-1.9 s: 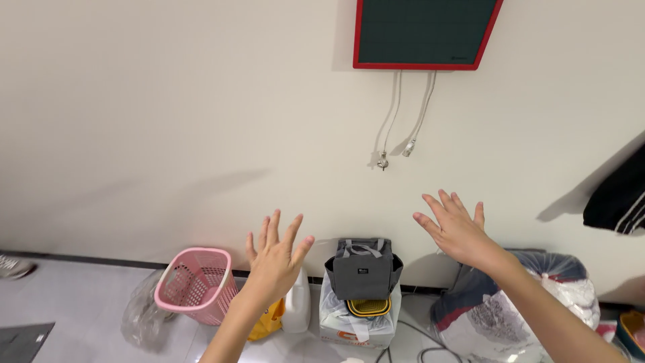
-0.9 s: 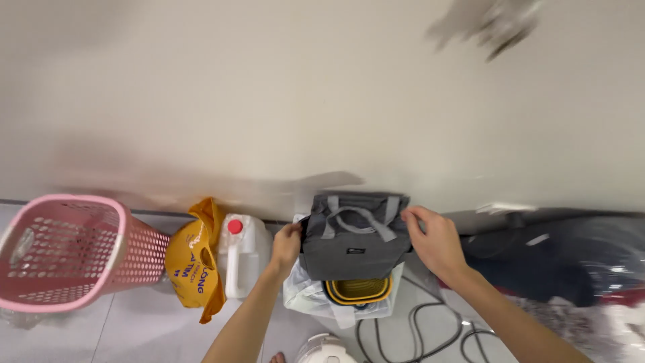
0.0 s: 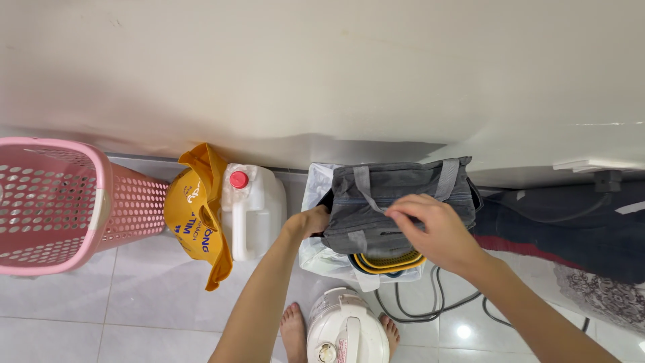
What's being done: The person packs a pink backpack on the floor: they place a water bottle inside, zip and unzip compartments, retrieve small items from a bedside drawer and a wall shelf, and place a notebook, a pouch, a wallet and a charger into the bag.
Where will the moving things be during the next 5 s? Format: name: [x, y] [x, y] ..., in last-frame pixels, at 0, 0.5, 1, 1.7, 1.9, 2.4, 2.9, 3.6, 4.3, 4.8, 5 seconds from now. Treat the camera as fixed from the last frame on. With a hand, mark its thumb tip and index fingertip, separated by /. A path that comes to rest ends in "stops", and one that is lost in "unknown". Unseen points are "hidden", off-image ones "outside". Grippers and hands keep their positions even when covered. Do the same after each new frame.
gray zippered tote bag: [399, 208] [402, 198] [400, 197] [409, 200] [400, 204] [384, 217] [383, 202] outside hidden hidden hidden
black and lilac folding umbrella: hidden hidden hidden hidden hidden hidden [398, 203] hidden hidden hidden outside
left hand: [340, 220]/[335, 221] [333, 187]/[334, 200] [339, 204]/[334, 191] [356, 214]/[361, 208] [360, 230]/[366, 224] [351, 241]/[355, 232] [339, 217]/[334, 208] unknown
right hand: [396, 218]/[391, 214] [366, 216]/[365, 192] [345, 186]/[349, 187] [470, 177]/[474, 178] [405, 207]/[400, 204] [340, 216]/[337, 208] [393, 224]/[382, 190] unknown

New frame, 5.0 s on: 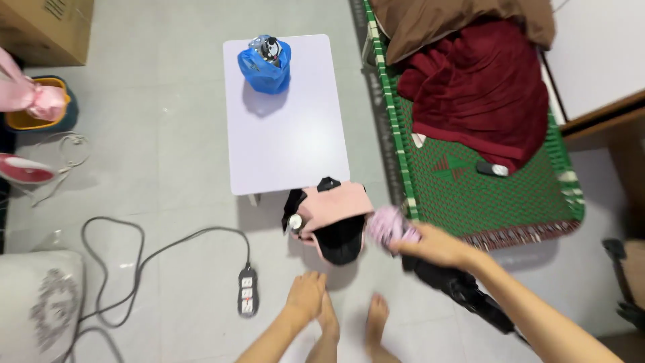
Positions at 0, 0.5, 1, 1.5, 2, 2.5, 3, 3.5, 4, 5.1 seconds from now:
pink backpack: [333, 220] [336, 218] [339, 214] [341, 207] stops
black and lilac folding umbrella: [435, 264] [353, 214] [345, 222] [340, 228] [332, 223] [332, 231] [338, 242] stops
left hand: [315, 300]/[321, 281] [321, 251]/[323, 247] [314, 255]/[320, 249] [302, 237]/[300, 229] [301, 241]/[303, 237] [308, 235]/[310, 229] [304, 238]/[308, 234] [301, 234]/[304, 235] [300, 234]/[305, 237] [299, 232]/[305, 229]
right hand: [394, 247]/[398, 242] [314, 234]/[320, 224] [323, 241]/[321, 234] [352, 225]/[345, 218] [351, 209]/[342, 192] [341, 218]/[339, 212] [346, 247]/[337, 237] [348, 230]/[345, 224] [345, 232]/[340, 224] [336, 224]/[339, 215]

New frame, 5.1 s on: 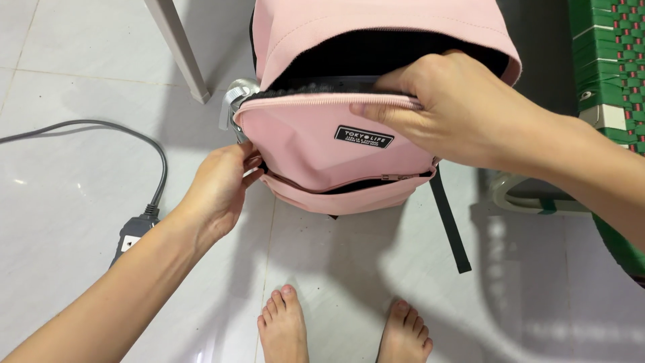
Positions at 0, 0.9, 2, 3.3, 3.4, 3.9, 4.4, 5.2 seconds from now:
pink backpack: [373, 106] [366, 109] [375, 99] [376, 96] [377, 96] [375, 88] [374, 91] [365, 78]
left hand: [250, 145]/[270, 144] [263, 136]/[273, 141] [261, 139]/[265, 146] [258, 139]/[258, 149] [256, 139]/[257, 148] [264, 62]/[274, 88] [273, 90]/[268, 61] [310, 36]/[312, 8]
right hand: [360, 113]/[374, 100] [367, 96]/[370, 85] [373, 243]/[418, 236] [373, 172]/[392, 174] [370, 169]/[390, 173] [318, 85]/[325, 42] [304, 79]/[311, 71] [411, 32]/[434, 65]

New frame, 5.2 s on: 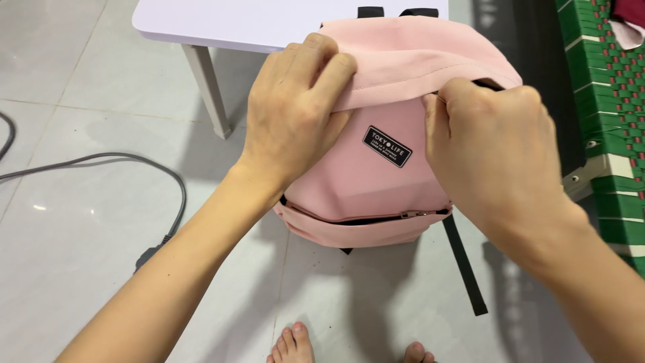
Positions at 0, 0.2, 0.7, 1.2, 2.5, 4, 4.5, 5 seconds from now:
pink backpack: [388, 131] [383, 132] [395, 134] [365, 129] [378, 129] [359, 89] [368, 85] [366, 31]
left hand: [339, 94]/[343, 74] [310, 88]/[323, 66] [416, 82]/[412, 82] [386, 207]/[394, 203] [285, 194]/[330, 159] [310, 110]/[317, 64] [302, 172]/[313, 127] [278, 126]/[301, 83]
right hand: [429, 94]/[450, 121] [467, 104]/[473, 130] [484, 157]/[473, 178] [451, 204]/[442, 220] [424, 186]/[422, 170] [350, 74]/[358, 63] [351, 67]/[425, 87] [331, 77]/[427, 101]

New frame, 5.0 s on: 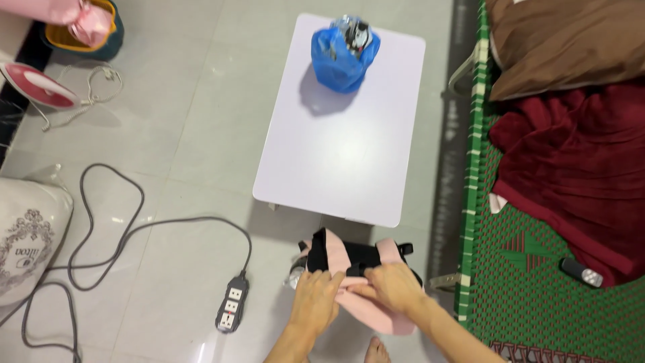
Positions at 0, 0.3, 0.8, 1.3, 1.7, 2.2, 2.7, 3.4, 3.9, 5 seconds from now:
pink backpack: [361, 284] [349, 256] [368, 249] hidden hidden hidden hidden hidden hidden hidden
left hand: [334, 294]/[341, 279] [327, 261]/[329, 244] [367, 235]/[367, 208] outside unknown
right hand: [351, 289]/[378, 289] [347, 250]/[363, 248] [468, 207]/[470, 204] unknown

